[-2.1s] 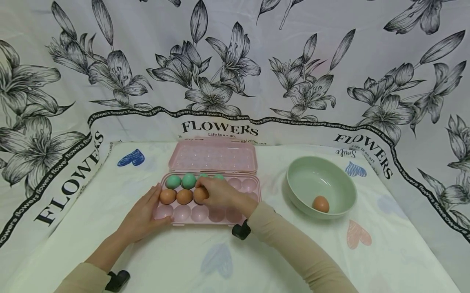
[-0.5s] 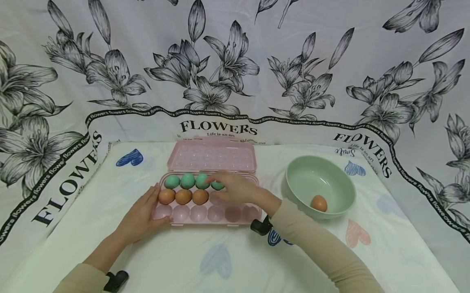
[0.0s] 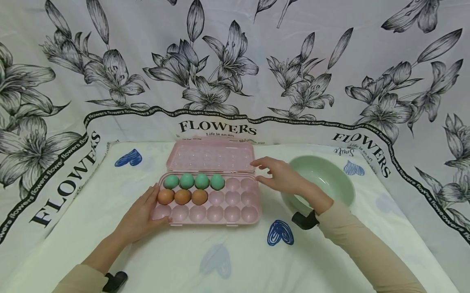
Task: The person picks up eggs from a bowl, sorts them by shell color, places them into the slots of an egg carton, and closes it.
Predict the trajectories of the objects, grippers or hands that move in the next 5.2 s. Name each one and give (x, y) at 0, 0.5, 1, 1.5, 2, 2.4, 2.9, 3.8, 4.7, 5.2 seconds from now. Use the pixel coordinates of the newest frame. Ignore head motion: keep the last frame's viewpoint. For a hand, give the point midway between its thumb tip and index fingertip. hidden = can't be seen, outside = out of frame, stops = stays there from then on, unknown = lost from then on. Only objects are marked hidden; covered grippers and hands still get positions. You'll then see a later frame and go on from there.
brown egg: (318, 203) (318, 203) (318, 203) (317, 202) (316, 200) (312, 189) (298, 170) (248, 172) (219, 191) (215, 195)
right hand: (249, 172) (289, 167) (307, 185) (313, 198) (309, 201) (306, 187) (291, 168) (241, 174) (210, 194) (206, 196)

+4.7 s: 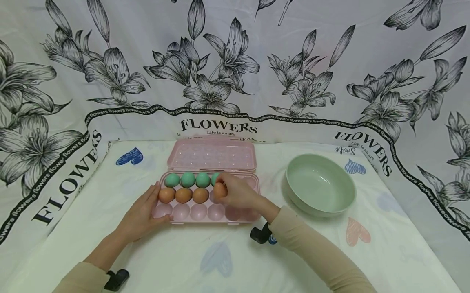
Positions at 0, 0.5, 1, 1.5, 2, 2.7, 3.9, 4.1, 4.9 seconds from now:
right hand: (211, 193) (207, 194) (208, 196) (210, 191) (226, 165) (247, 157) (251, 161) (251, 161) (252, 156)

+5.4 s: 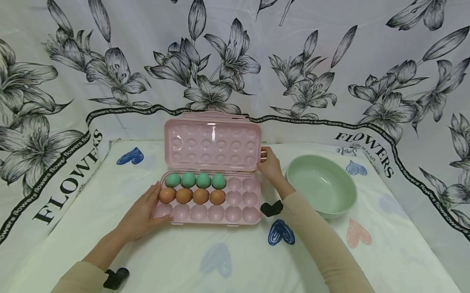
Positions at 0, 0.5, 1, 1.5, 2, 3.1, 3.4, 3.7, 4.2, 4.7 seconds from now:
pink egg carton lid: (213, 145) (212, 145) (211, 147) (209, 151) (205, 160) (204, 188) (205, 193) (207, 195) stops
left hand: (161, 201) (150, 180) (152, 155) (157, 148) (151, 161) (151, 191) (154, 198) (158, 206) (162, 214) (166, 213)
right hand: (255, 156) (255, 157) (255, 158) (256, 160) (257, 168) (249, 194) (247, 203) (239, 213) (231, 218) (229, 220)

